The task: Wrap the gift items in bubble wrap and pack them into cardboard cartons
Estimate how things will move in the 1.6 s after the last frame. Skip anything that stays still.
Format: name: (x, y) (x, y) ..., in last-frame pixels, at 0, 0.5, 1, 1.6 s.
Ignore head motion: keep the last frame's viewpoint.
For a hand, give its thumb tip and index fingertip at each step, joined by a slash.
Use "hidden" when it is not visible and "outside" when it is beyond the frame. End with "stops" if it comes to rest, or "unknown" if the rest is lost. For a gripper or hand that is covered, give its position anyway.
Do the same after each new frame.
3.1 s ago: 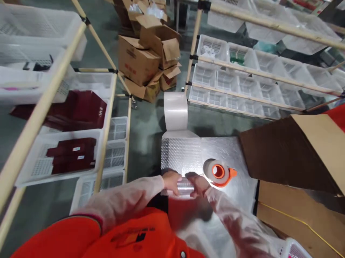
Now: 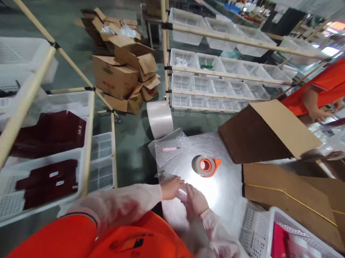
small pink bottle: (183, 193) (185, 196) (182, 191) (176, 180)
orange tape dispenser: (205, 166) (207, 162) (181, 189) (167, 195)
left hand: (181, 191)/(187, 184) (210, 171)/(216, 162) (195, 188)/(190, 181) (168, 208)/(169, 197)
right hand: (184, 201)/(184, 184) (183, 199)/(185, 188) (181, 196)/(187, 187) (181, 193)/(186, 178)

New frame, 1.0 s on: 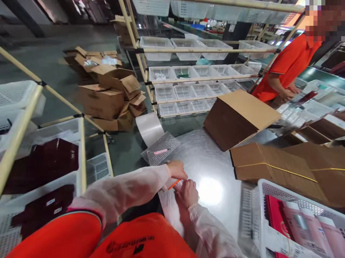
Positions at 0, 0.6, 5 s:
small pink bottle: (178, 187) (172, 178) hidden
tall pink bottle with white cap: (296, 224) hidden (128, 148)
orange tape dispenser: (175, 182) (163, 191) (193, 153)
long bubble wrap sheet: (161, 148) (161, 148) (168, 135)
left hand: (186, 177)/(182, 173) (164, 201)/(165, 192) (136, 150)/(135, 151)
right hand: (178, 191)/(183, 182) (178, 189)/(181, 174) (181, 140)/(180, 141)

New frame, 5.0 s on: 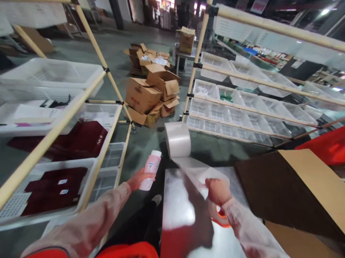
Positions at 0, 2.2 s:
tall pink bottle with white cap: (150, 171) (189, 237)
long bubble wrap sheet: (197, 172) (180, 194)
left hand: (157, 175)/(154, 171) (180, 240)/(183, 230)
right hand: (210, 185)/(207, 185) outside

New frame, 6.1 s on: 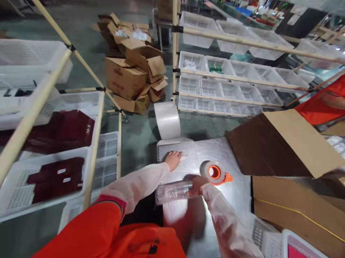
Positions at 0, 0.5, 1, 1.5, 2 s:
tall pink bottle with white cap: (178, 191) (179, 192) (188, 196) (177, 199) hidden
left hand: (181, 161)/(183, 155) (184, 179)/(187, 173) (180, 201)/(186, 190) (169, 168)/(170, 171) (169, 172)/(172, 172)
right hand: (188, 196)/(193, 187) (189, 198)/(194, 187) (188, 200)/(198, 193) (186, 214)/(184, 190) unknown

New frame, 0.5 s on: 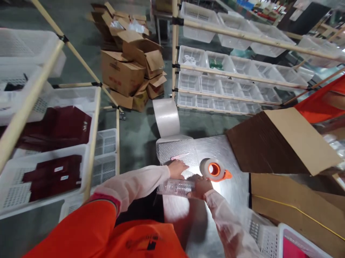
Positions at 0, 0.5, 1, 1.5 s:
tall pink bottle with white cap: (180, 188) (188, 192) (177, 195) hidden
left hand: (184, 176)/(186, 170) (180, 197)/(186, 186) (169, 165)/(170, 168) (169, 169)/(172, 169)
right hand: (189, 194)/(194, 183) (188, 196)/(198, 189) (186, 210)/(184, 186) unknown

